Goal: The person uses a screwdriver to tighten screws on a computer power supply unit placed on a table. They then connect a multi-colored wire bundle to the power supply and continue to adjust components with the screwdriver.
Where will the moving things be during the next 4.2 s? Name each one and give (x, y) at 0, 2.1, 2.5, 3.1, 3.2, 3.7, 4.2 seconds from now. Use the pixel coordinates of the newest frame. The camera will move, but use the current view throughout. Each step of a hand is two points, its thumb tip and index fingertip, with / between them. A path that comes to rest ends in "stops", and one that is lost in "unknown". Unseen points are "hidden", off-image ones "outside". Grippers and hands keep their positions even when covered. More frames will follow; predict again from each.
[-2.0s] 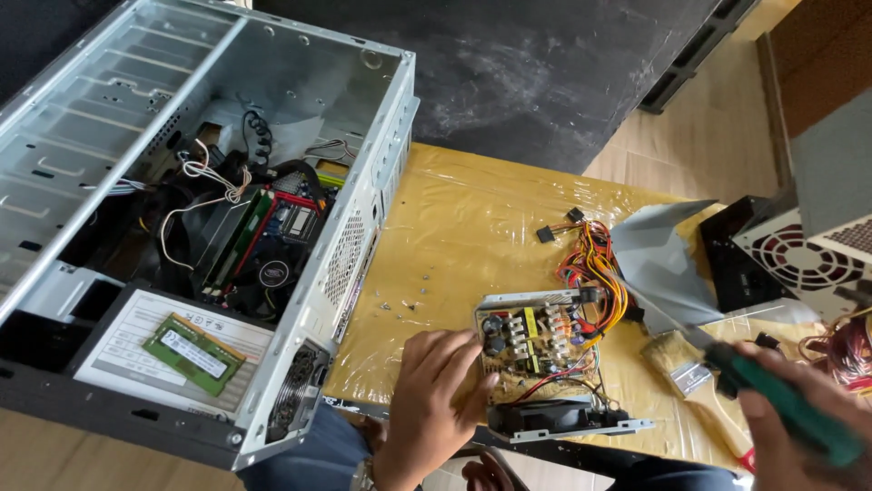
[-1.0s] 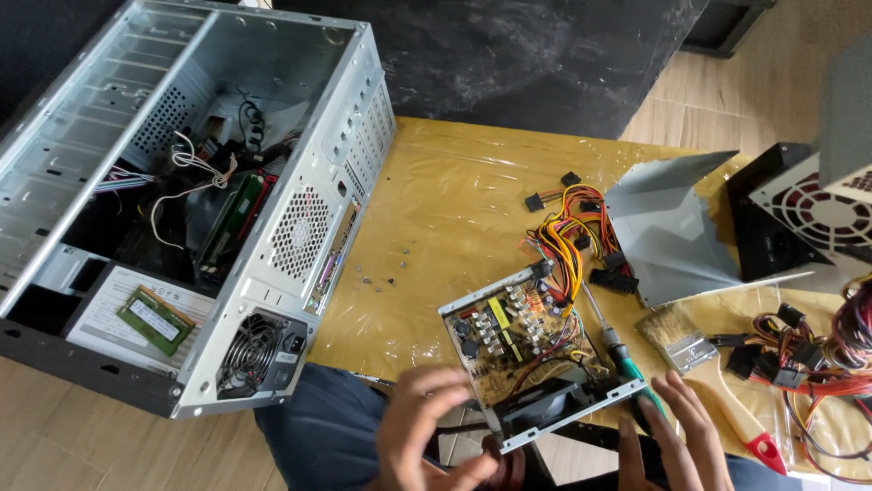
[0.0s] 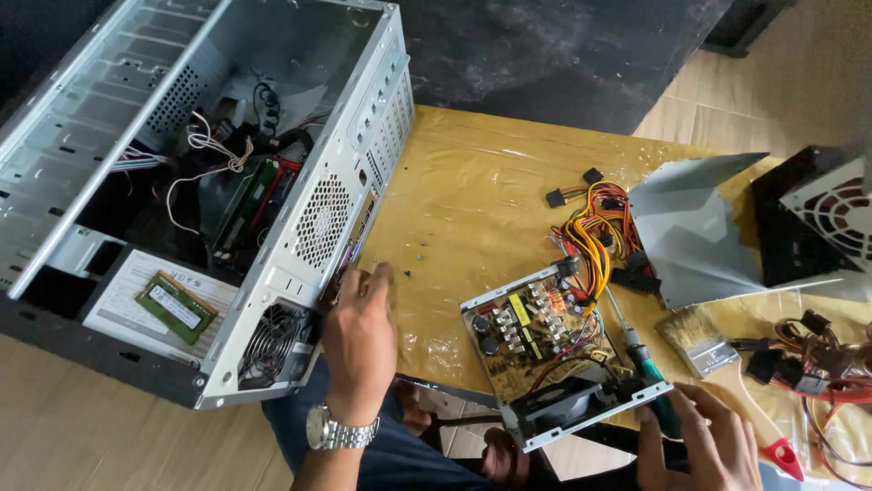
green-handled screwdriver: (638, 355) hidden hidden (708, 430) (712, 415) (624, 359) (580, 357)
small screw: hidden (514, 418) (523, 417) (532, 415) (533, 397) hidden hidden
left hand: (381, 291)/(388, 265) (503, 419)/(506, 407) (516, 416)/(518, 413) (528, 436)/(511, 376) (521, 437)/(493, 376) (499, 415)/(523, 419) (478, 406)/(496, 403)

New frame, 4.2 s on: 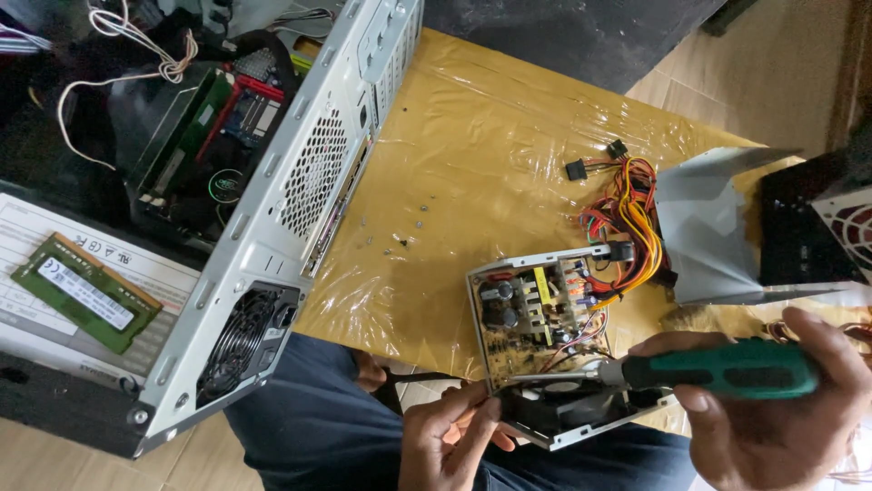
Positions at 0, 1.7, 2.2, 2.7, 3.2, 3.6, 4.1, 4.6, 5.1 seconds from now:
open power supply unit: (556, 344) (529, 381) (525, 381) (530, 374) (537, 366) (569, 377) (567, 374) (585, 387) (556, 375)
green-handled screwdriver: (654, 371) (705, 446) (698, 442) (686, 446) (670, 445) (665, 458) (637, 467) (633, 482) (651, 477)
left hand: (497, 400)/(513, 394) (471, 436)/(471, 418) (466, 440)/(472, 413) (476, 424)/(470, 382) (578, 465)/(467, 352) outside/(489, 353) (472, 391)/(488, 339) (514, 421)/(526, 363) (485, 397)/(506, 349)
right hand: (692, 395)/(784, 329) (743, 399)/(726, 420) (732, 458)/(731, 432) (715, 473)/(713, 410) (700, 455)/(680, 425) (691, 472)/(662, 430) outside/(646, 472) (668, 488)/(632, 470) outside/(652, 463)

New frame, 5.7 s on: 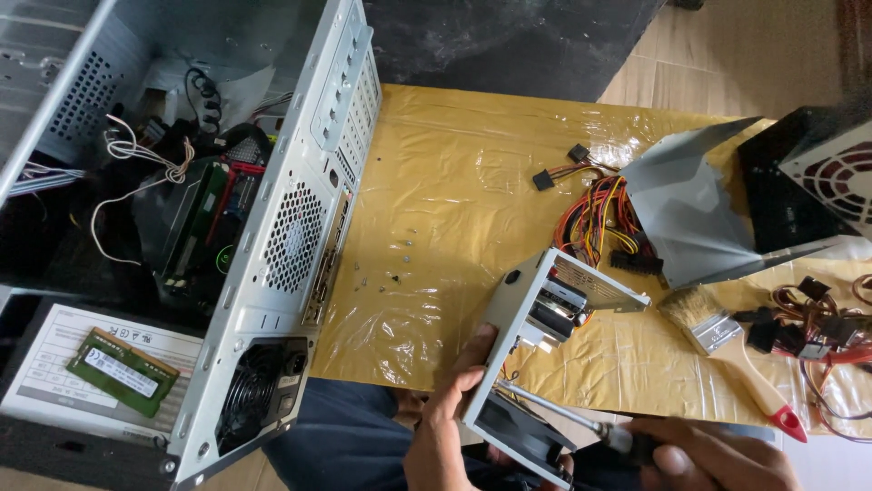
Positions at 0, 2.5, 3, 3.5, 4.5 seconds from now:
open power supply unit: (531, 361) hidden (521, 363) (474, 351) (538, 401)
green-handled screwdriver: (640, 447) (627, 445) (646, 466) (659, 367) (671, 349)
multi-colored wire bundle: (598, 221) (598, 221) (598, 221) (598, 221) (579, 245)
right hand: (639, 457)/(633, 416) (625, 470)/(636, 435) outside/(653, 433) (664, 408)/(654, 353) (568, 350)/(610, 309)

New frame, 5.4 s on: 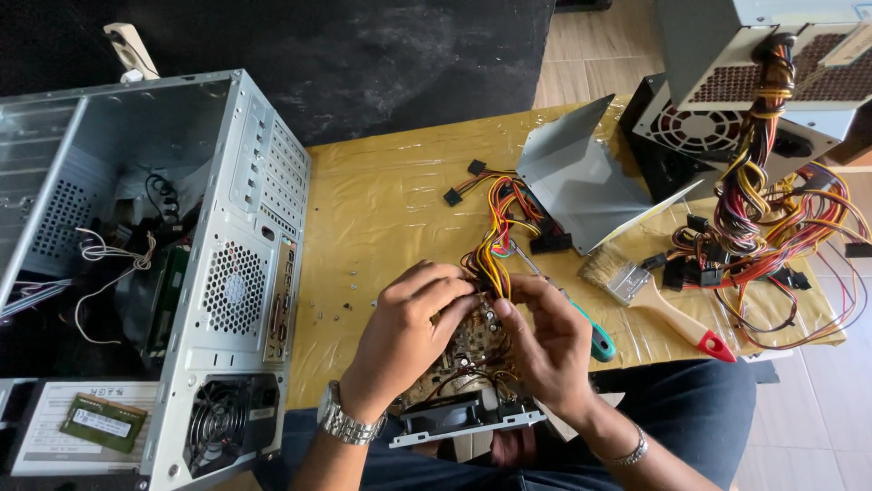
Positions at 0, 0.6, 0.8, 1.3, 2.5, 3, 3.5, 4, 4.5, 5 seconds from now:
open power supply unit: (461, 371) (461, 371) (461, 371) (461, 371) (459, 367) (457, 368) (440, 354) (402, 309) (406, 325) (406, 325)
left hand: (475, 300)/(473, 289) (470, 302)/(469, 284) (470, 306)/(463, 288) (460, 306)/(483, 272) (463, 303)/(485, 273) (460, 311)/(475, 285) (466, 295)/(484, 279) (483, 324)/(470, 312) (491, 336)/(473, 314) (478, 339)/(467, 316)
right hand: (500, 307)/(501, 284) (488, 312)/(499, 284) (493, 319)/(484, 289) (513, 326)/(491, 303) (492, 299)/(487, 279) (492, 302)/(481, 281) (492, 305)/(504, 304) (496, 325)/(495, 311) stops

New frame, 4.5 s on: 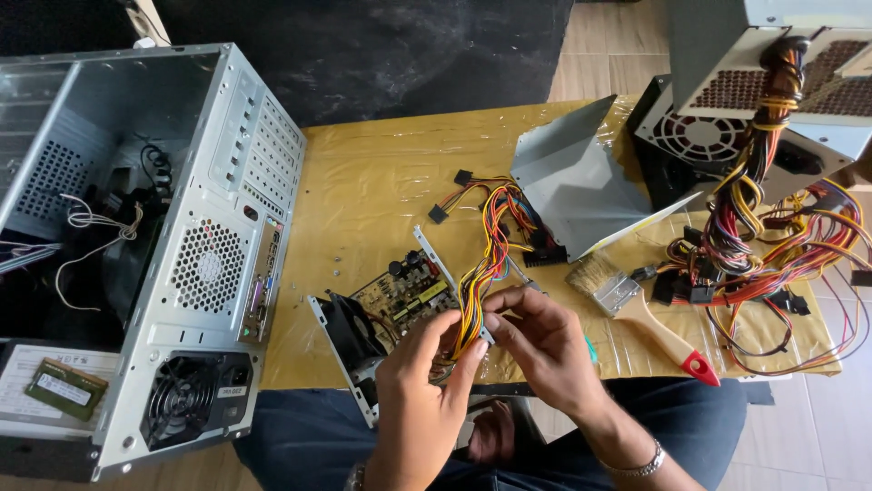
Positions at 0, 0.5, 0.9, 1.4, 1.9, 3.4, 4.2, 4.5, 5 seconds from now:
multi-colored wire bundle: (488, 259) (489, 260) (495, 258) (492, 238) (491, 246) (491, 248) stops
left hand: (479, 341)/(463, 317) (467, 343)/(458, 317) (457, 343)/(461, 321) (453, 344)/(464, 333) (456, 343)/(460, 333) (461, 343)/(465, 335) (458, 337)/(456, 350) (450, 337)/(454, 335) (447, 337)/(452, 336)
right hand: (488, 322)/(482, 312) (490, 324)/(483, 319) (489, 331)/(486, 334) (493, 327)/(458, 303) (482, 324)/(468, 307) (481, 331)/(469, 319) (471, 317)/(486, 322) (470, 317)/(476, 320) (478, 338)/(467, 329)

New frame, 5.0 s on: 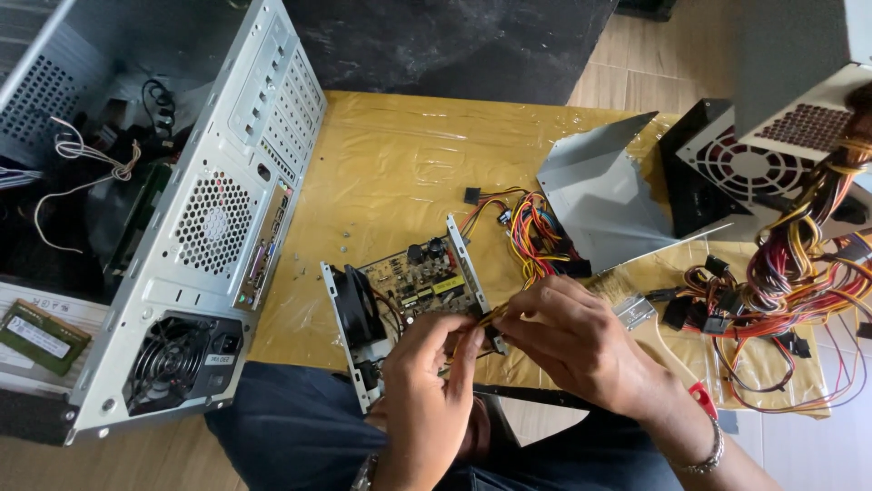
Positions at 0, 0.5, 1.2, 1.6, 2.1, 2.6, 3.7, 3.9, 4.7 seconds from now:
multi-colored wire bundle: (534, 248) (525, 252) (523, 258) (520, 249) (515, 242) (521, 243) (535, 244) (539, 242) (549, 243)
left hand: (476, 329)/(478, 328) (478, 340)/(461, 319) (469, 338)/(478, 331) (467, 337)/(470, 333) (467, 333)/(455, 320) (464, 334)/(460, 313) (474, 338)/(476, 323) (482, 339)/(480, 323) (488, 347)/(489, 319)

